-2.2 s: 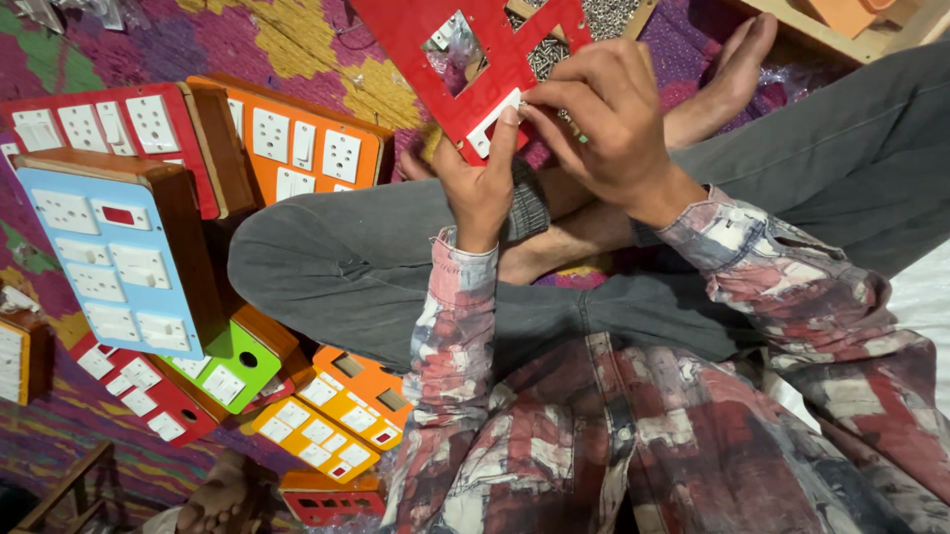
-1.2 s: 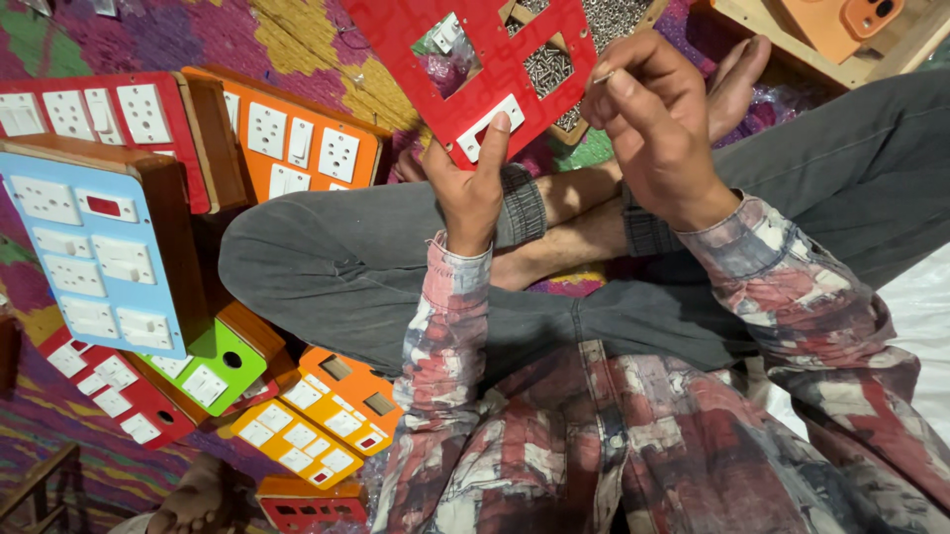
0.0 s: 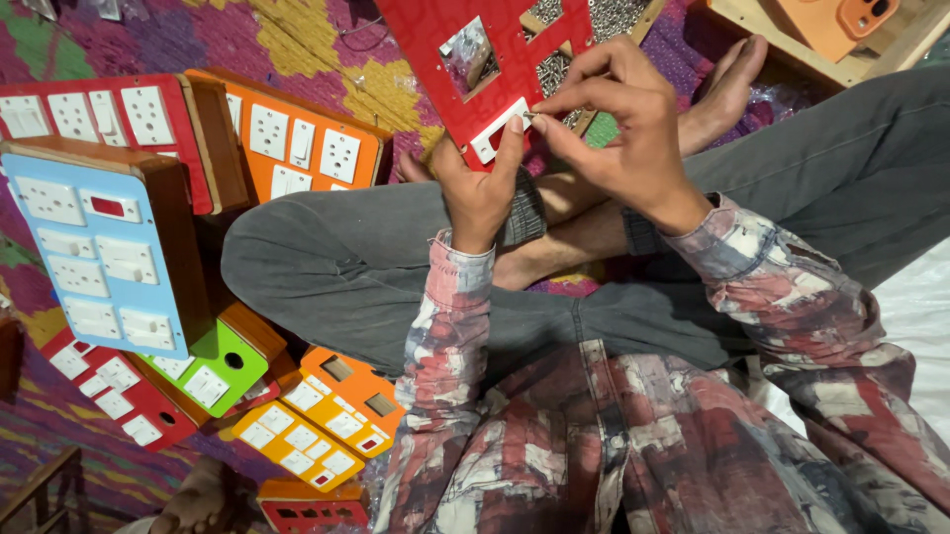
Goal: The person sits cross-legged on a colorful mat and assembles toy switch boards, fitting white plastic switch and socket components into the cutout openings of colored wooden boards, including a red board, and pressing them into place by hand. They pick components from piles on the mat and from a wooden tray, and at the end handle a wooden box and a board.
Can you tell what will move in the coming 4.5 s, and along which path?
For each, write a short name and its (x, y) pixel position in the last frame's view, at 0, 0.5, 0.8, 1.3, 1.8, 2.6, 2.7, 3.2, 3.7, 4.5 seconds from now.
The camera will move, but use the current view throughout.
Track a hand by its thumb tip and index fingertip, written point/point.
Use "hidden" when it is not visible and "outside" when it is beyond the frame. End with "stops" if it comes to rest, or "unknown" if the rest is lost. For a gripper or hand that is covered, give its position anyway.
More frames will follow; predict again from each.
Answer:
red cutout board with white indicator: (487, 59) (505, 43) (513, 46) (531, 50) (511, 96) (496, 89) (497, 93) (504, 90) (521, 84) outside
left hand: (516, 123)/(506, 102) (529, 124)/(514, 91) (531, 127)/(515, 91) outside/(808, 486) outside (522, 112)/(512, 101) (521, 113)/(509, 101) (524, 115)/(509, 90) (532, 118)/(516, 96) (516, 91)/(498, 69)
right hand: (543, 121)/(545, 101) (550, 128)/(556, 111) (552, 130)/(554, 121) (550, 115)/(556, 110) (553, 125)/(561, 122) (551, 130)/(561, 115) (550, 132)/(558, 115) (552, 134)/(555, 121) (550, 130)/(579, 122) (542, 118)/(547, 98)

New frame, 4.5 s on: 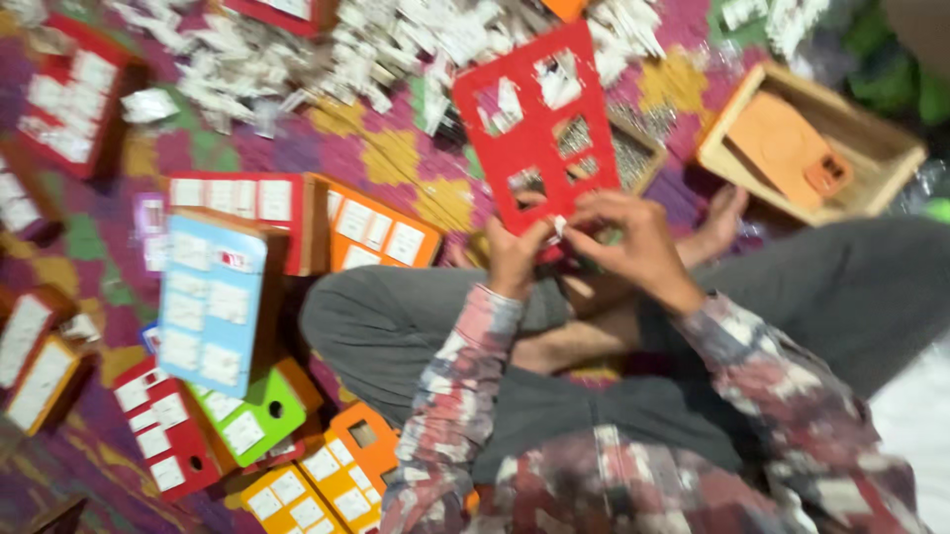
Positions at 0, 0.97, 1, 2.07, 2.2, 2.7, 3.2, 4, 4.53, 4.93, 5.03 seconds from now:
red cutout board with white indicator: (537, 136) (540, 131) (540, 131) (531, 140) (537, 139) (535, 142) (525, 157) (581, 237) (595, 275) (571, 278) (562, 272)
left hand: (552, 213)/(539, 197) (556, 212)/(543, 193) (556, 213)/(541, 193) (547, 219)/(539, 203) (550, 219)/(541, 205) (553, 222)/(541, 205) (540, 211)/(526, 198) (536, 296)/(514, 248) (563, 248)/(589, 221) (542, 252)/(568, 218) (537, 249)/(553, 212)
right hand: (571, 234)/(575, 220) (567, 230)/(568, 218) (567, 231)/(568, 219) (559, 234)/(567, 224) (560, 228)/(570, 221) (560, 227)/(583, 220) (571, 233)/(578, 219) (665, 216)/(656, 200) (619, 204)/(625, 191) (598, 195)/(598, 183) (613, 175)/(607, 164)

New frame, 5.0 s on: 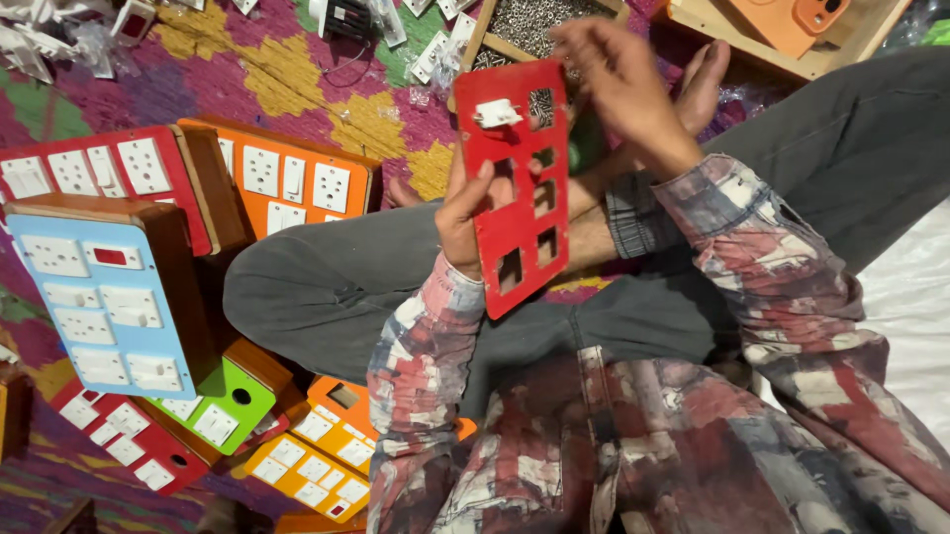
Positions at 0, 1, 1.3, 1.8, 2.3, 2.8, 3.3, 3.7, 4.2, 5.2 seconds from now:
red cutout board with white indicator: (517, 185) (485, 185) (486, 184) (492, 183) (495, 182) (490, 189) (493, 188) stops
left hand: (482, 164)/(493, 111) (437, 154)/(463, 114) (431, 153)/(462, 111) (439, 157)/(470, 128) (443, 155)/(476, 125) (438, 158)/(468, 124) (441, 142)/(481, 113) (447, 140)/(482, 105) (440, 145)/(481, 107) (431, 151)/(476, 112)

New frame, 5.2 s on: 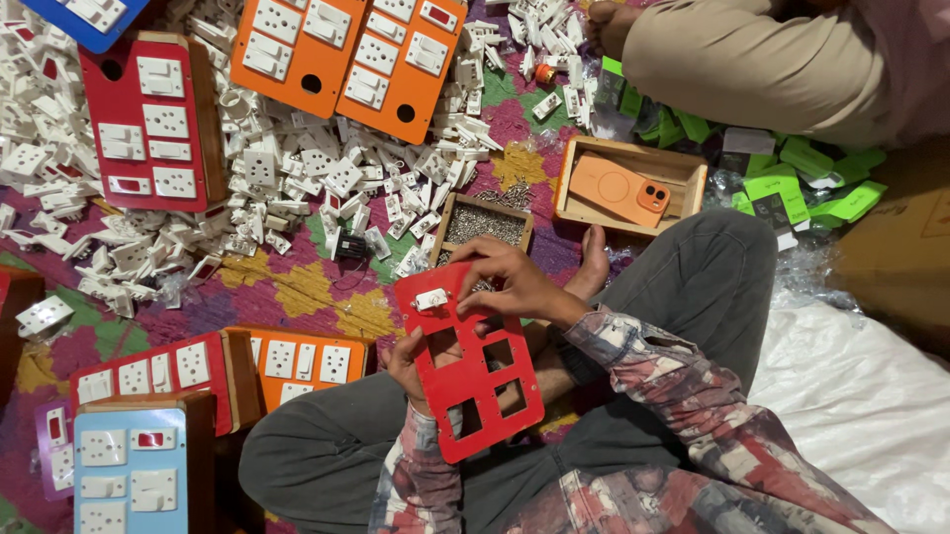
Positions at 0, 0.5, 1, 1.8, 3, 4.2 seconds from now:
red cutout board with white indicator: (469, 357) (468, 358) (468, 359) (469, 359) (469, 358) (498, 235)
left hand: (416, 331)/(446, 300) (415, 333)/(445, 302) (417, 333)/(446, 299) (416, 333)/(448, 301) (416, 331)/(446, 299) (408, 291)/(422, 272)
right hand: (461, 310)/(462, 296) (461, 310)/(450, 289) (460, 310)/(461, 291) (458, 310)/(466, 292) (457, 308)/(460, 288) (534, 225)/(540, 218)

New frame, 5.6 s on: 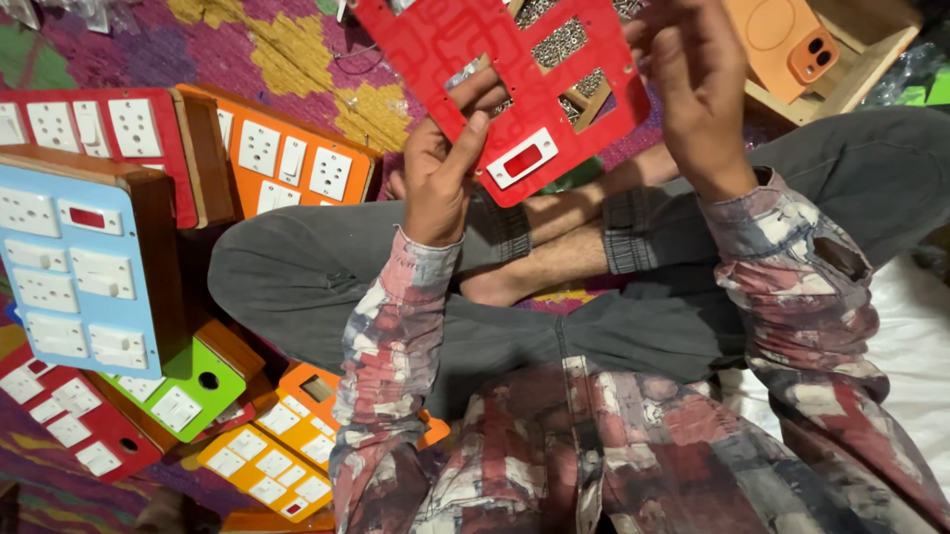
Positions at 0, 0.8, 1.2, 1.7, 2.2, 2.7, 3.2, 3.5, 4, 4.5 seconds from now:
red cutout board with white indicator: (512, 74) (492, 26) (471, 38) (490, 20) (492, 36) (481, 56) (479, 67) (486, 54) (502, 35) (557, 17)
left hand: (481, 118)/(490, 75) (456, 107)/(479, 103) (452, 111)/(466, 110) (457, 96)/(470, 89) (463, 92)/(474, 91) (459, 91)/(469, 88) (455, 105)/(464, 103) (458, 107)/(466, 101) (459, 102)/(466, 91) (485, 117)/(498, 87)
right hand: (659, 37)/(647, 27) (583, 118)/(583, 87) (578, 128)/(579, 109) (588, 108)/(592, 84) (590, 108)/(592, 86) (575, 119)/(571, 100) (576, 122)/(576, 98) (580, 116)/(584, 96) (589, 102)/(592, 79) (547, 112)/(547, 78)

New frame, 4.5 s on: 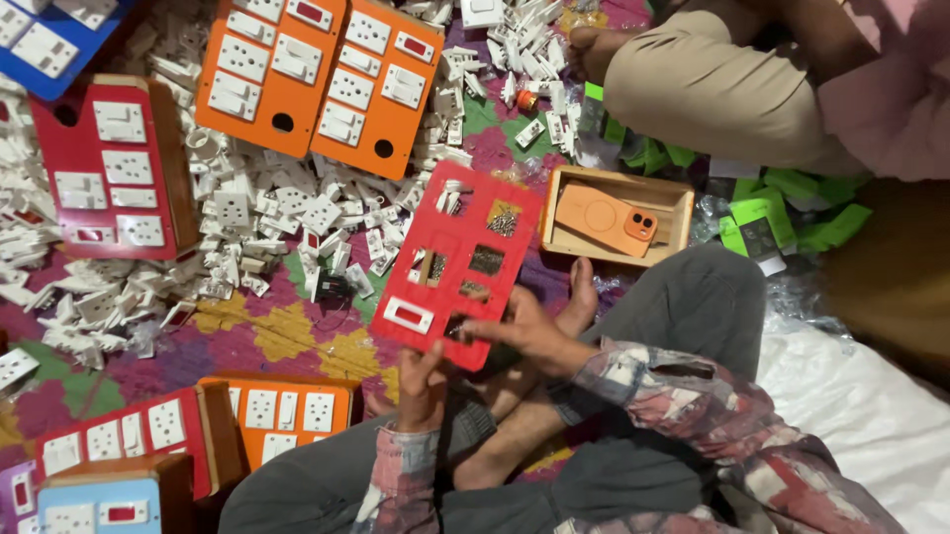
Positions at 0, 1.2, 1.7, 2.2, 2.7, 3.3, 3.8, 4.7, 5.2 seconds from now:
red cutout board with white indicator: (457, 264) (376, 327) (336, 341) (297, 355) (303, 341) (327, 322) (358, 304) (282, 354) (293, 351)
white plastic switch piece: hidden hidden hidden hidden hidden (408, 208) (403, 223) (371, 222) hidden
left hand: (429, 340)/(436, 314) (359, 367)/(363, 345) (316, 383)/(325, 345) (318, 375)/(288, 362) (319, 372)/(299, 364) (327, 364)/(323, 338) (343, 355)/(342, 328) (290, 399)/(275, 373) (296, 392)/(292, 367)
right hand: (469, 326)/(463, 302) (486, 312)/(489, 299) (478, 334)/(477, 321) unknown

